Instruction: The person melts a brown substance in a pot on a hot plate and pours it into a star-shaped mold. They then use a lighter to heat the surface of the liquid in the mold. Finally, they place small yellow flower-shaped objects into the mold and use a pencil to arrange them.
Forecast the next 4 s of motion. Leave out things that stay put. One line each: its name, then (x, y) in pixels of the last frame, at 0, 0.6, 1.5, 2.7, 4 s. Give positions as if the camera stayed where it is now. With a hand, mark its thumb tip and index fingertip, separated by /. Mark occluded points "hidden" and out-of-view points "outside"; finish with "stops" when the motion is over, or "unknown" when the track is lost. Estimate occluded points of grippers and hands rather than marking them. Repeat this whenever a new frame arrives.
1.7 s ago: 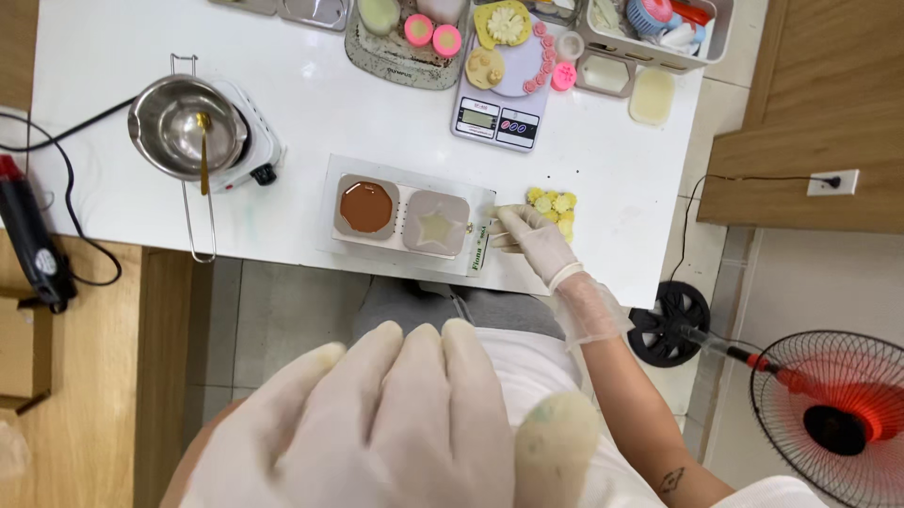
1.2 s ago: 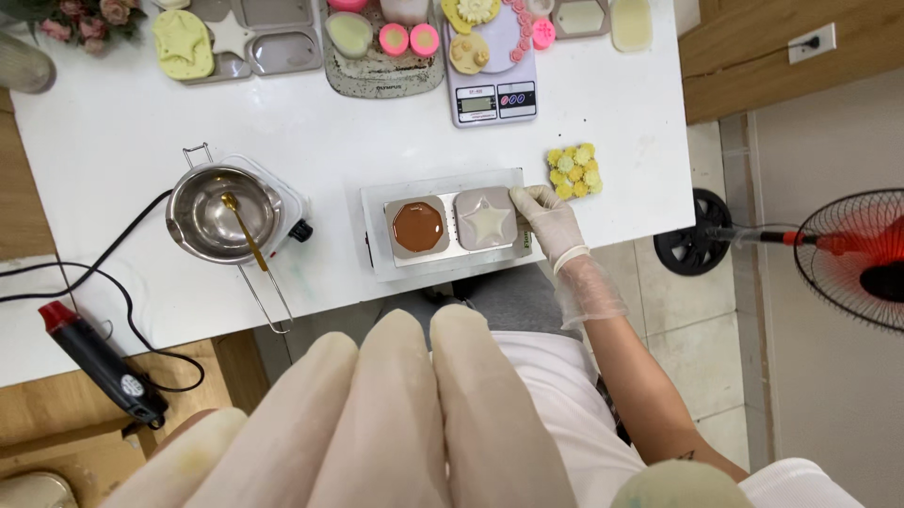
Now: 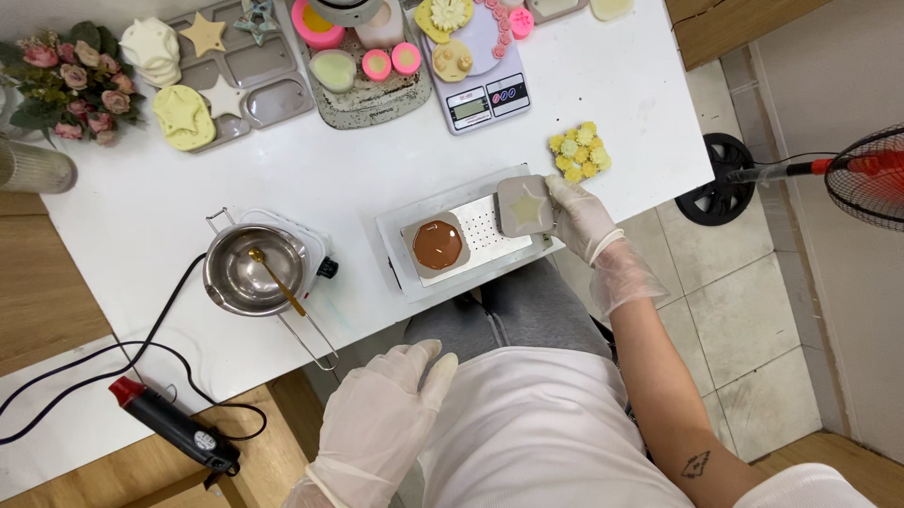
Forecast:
grey star-shaped silicone mold: (524, 206) (539, 200) (672, 18) (674, 3) hidden
left hand: (447, 367)/(432, 349) (461, 357)/(445, 331) (589, 273)/(542, 256) (669, 217)/(617, 224) (514, 290)/(487, 291)
right hand: (554, 180)/(538, 182) (548, 179)/(527, 179) (631, 46)/(612, 48) (633, 29)/(637, 28) (475, 30)/(439, 2)

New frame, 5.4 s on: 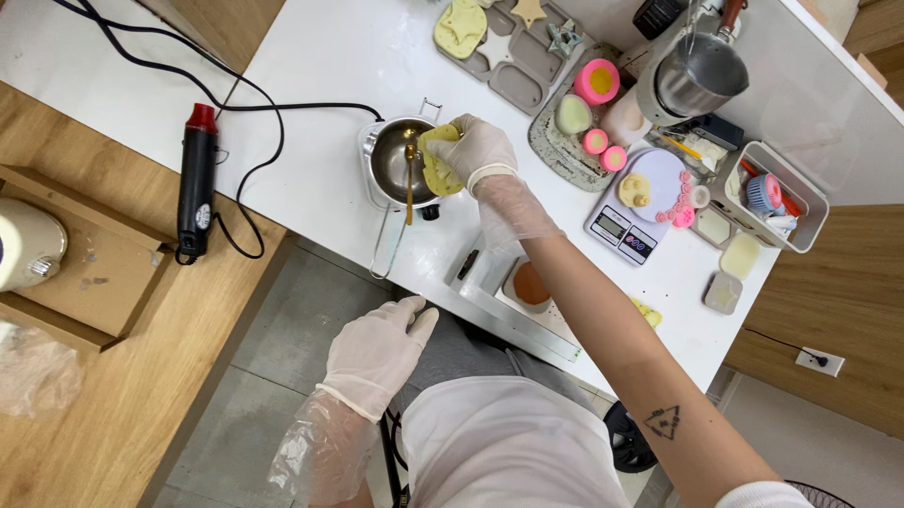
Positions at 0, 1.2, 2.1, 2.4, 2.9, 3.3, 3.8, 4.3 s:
yellow speckled soap slab: (439, 159) (424, 174) stops
yellow pencil-like tool with white tips: (682, 147) (682, 147) (682, 147) (682, 147) (682, 147) (682, 147) (696, 146) (710, 145)
left hand: (432, 314)/(418, 305) (404, 278)/(390, 263) (489, 281)/(496, 279) (499, 282)/(506, 283) (494, 288)/(499, 286) (477, 302)/(475, 296) (457, 335)/(457, 324) (468, 321)/(470, 310)
right hand: (429, 146)/(445, 140) (602, 206)/(610, 196) (589, 345)/(571, 332) (596, 335)/(576, 323) (626, 312)/(609, 303) (734, 233)/(731, 231) (684, 162)/(691, 162) (704, 157)/(720, 147)

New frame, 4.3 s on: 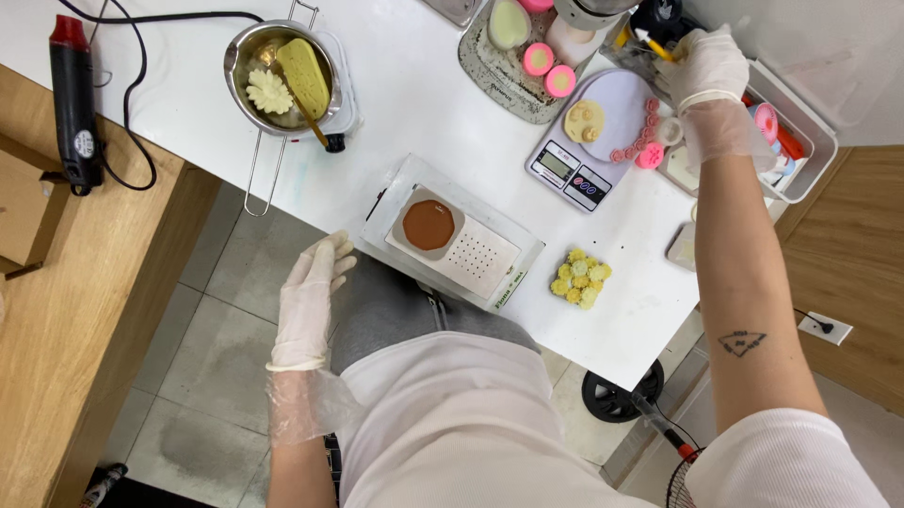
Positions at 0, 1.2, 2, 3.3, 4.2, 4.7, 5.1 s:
yellow pencil-like tool with white tips: (664, 52) (500, 191) (483, 175) (453, 178) (440, 176) (467, 175) (511, 233)
left hand: (324, 248)/(341, 238) (361, 221)/(380, 213) (358, 232)/(375, 222) (353, 233)/(371, 226) (350, 239)/(367, 230) (354, 237)/(371, 228) (367, 236)/(384, 229)
right hand: (656, 68)/(676, 55) (467, 179)/(470, 185) (454, 168)/(452, 172) (423, 180)/(425, 184) (410, 188)/(416, 191) (440, 187)/(440, 190) (501, 210)/(484, 214)

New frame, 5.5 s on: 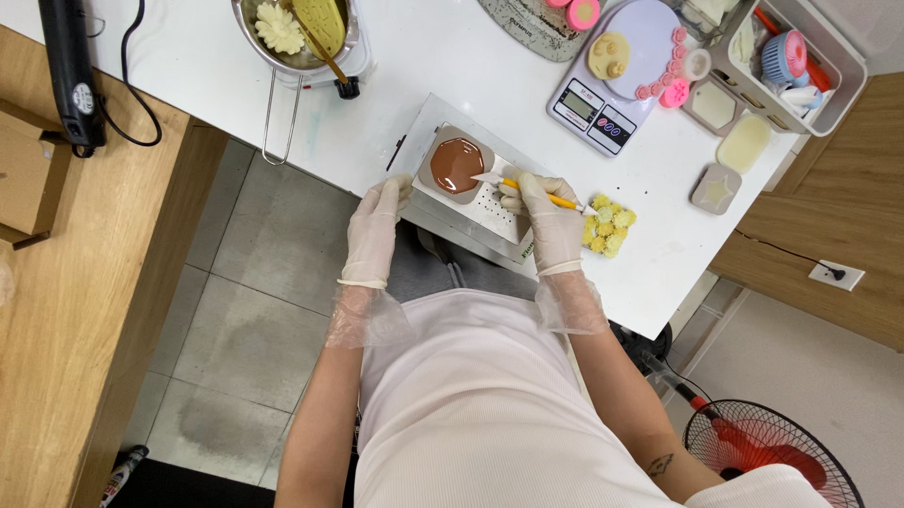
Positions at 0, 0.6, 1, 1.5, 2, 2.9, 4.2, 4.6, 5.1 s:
yellow pencil-like tool with white tips: (540, 193) (537, 201) (535, 200) (534, 203) (536, 203) (562, 193) (326, 110) (327, 122) (470, 254)
left hand: (395, 183)/(408, 178) (393, 185)/(406, 179) (393, 187)/(407, 181) (391, 190)/(404, 184) (388, 193)/(402, 189) (380, 193)/(396, 187) (291, 117)/(325, 141) (283, 112)/(319, 146) (272, 106)/(306, 134)
right hand: (526, 177)/(522, 181) (524, 184)/(513, 183) (521, 182)/(506, 180) (522, 185)/(510, 181) (521, 187)/(511, 183) (564, 164)/(540, 185) (305, 88)/(319, 68) (311, 99)/(319, 79) (466, 229)/(468, 220)

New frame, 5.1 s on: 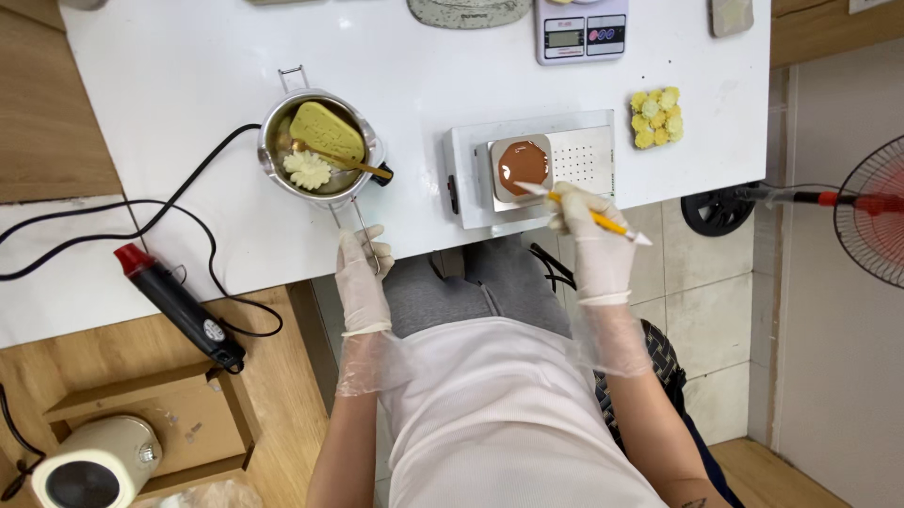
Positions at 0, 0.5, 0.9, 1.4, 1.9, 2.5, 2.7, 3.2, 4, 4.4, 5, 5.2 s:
yellow pencil-like tool with white tips: (588, 213) (611, 154) (613, 150) (611, 155) (618, 164) (593, 180) (563, 163) (417, 141) (401, 193) (408, 190) (422, 171) (416, 181)
left hand: (343, 230)/(377, 228) (429, 216)/(410, 192) (483, 200)/(459, 173) (482, 202)/(460, 176) (478, 204)/(455, 179) (473, 208)/(453, 184) (435, 201)/(428, 177) (358, 203)/(370, 200) (358, 200)/(404, 214) (358, 204)/(405, 218) stops
right hand: (569, 198)/(562, 190) (606, 135)/(571, 146) (601, 132)/(573, 145) (600, 138)/(574, 151) (607, 147)/(581, 158) (593, 155)/(561, 166) (565, 142)/(540, 155) (398, 126)/(377, 130) (385, 195)/(377, 171) (392, 189)/(384, 168) (398, 167)/(396, 165) (395, 176)/(393, 174)

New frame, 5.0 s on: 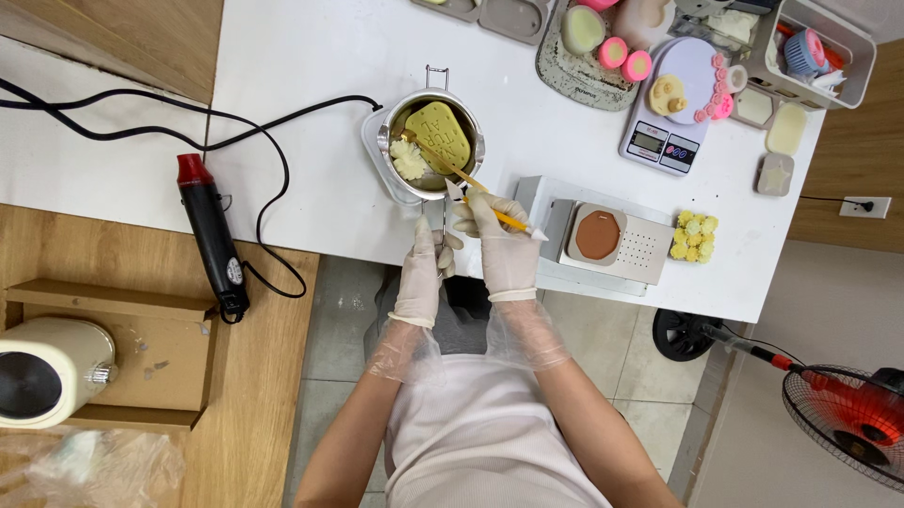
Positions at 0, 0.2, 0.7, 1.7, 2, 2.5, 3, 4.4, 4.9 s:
yellow pencil-like tool with white tips: (494, 213) (486, 219) (497, 243) (738, 344) (751, 352) (695, 311) (678, 274) (651, 279) (497, 226)
left hand: (420, 222)/(456, 251) (419, 224)/(456, 252) (418, 222)/(453, 245) (405, 219)/(422, 222) (361, 226)/(349, 216) (504, 221)/(489, 190) (500, 237)/(491, 216) (464, 238)/(430, 216) (416, 235)/(444, 237)
right hand: (476, 202)/(472, 199) (470, 209)/(466, 206) (482, 231)/(476, 231) (742, 322)/(724, 308) (759, 329)/(735, 315) (700, 292)/(678, 284) (674, 254)/(648, 258) (671, 272)/(648, 269) (483, 215)/(475, 208)

